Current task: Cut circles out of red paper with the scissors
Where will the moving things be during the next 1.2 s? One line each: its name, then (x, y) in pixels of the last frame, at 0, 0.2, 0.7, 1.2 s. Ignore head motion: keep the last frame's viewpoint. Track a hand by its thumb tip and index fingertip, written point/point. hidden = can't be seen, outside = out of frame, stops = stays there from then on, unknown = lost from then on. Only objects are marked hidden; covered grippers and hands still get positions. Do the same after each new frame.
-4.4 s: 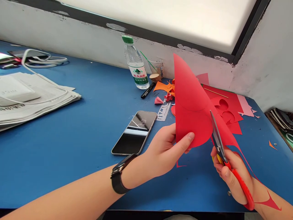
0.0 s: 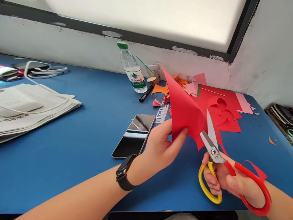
red paper sheet with traced circles: (190, 113) (184, 101) (190, 108) (199, 127)
left hand: (185, 129)/(187, 134) (182, 128)/(185, 128) (182, 132)/(187, 125) (192, 137)/(189, 131)
right hand: (230, 185)/(205, 167) (238, 188)/(206, 170) (229, 191)/(205, 172) (224, 191)/(204, 168)

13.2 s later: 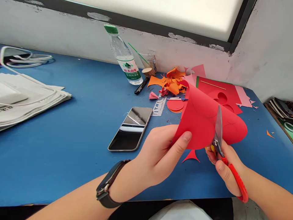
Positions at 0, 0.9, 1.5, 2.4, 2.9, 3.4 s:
left hand: (194, 132)/(187, 151) (183, 130)/(171, 151) (183, 130)/(170, 150) (182, 130)/(166, 151) (180, 130)/(167, 152) (179, 129)/(164, 151)
right hand: (211, 165)/(203, 152) (224, 168)/(202, 150) (223, 165)/(200, 148) (223, 173)/(202, 152) (222, 169)/(202, 150) (221, 168)/(202, 151)

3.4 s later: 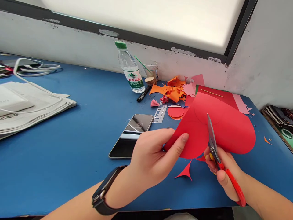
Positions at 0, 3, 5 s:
scissors with red and yellow handles: (215, 156) (221, 150) (214, 156)
left hand: (181, 135)/(166, 156) (204, 159)/(200, 138) (199, 138)/(200, 148)
right hand: (220, 173)/(202, 157) (227, 159)/(206, 154) (206, 171)/(200, 162)

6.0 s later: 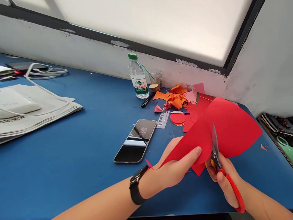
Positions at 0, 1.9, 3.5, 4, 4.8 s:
red paper sheet with traced circles: (213, 131) (210, 134) (207, 133) (208, 133) (210, 133)
right hand: (216, 175)/(201, 158) (216, 179)/(205, 165) (220, 174)/(206, 166) (219, 180)/(205, 166) (217, 177)/(205, 166)

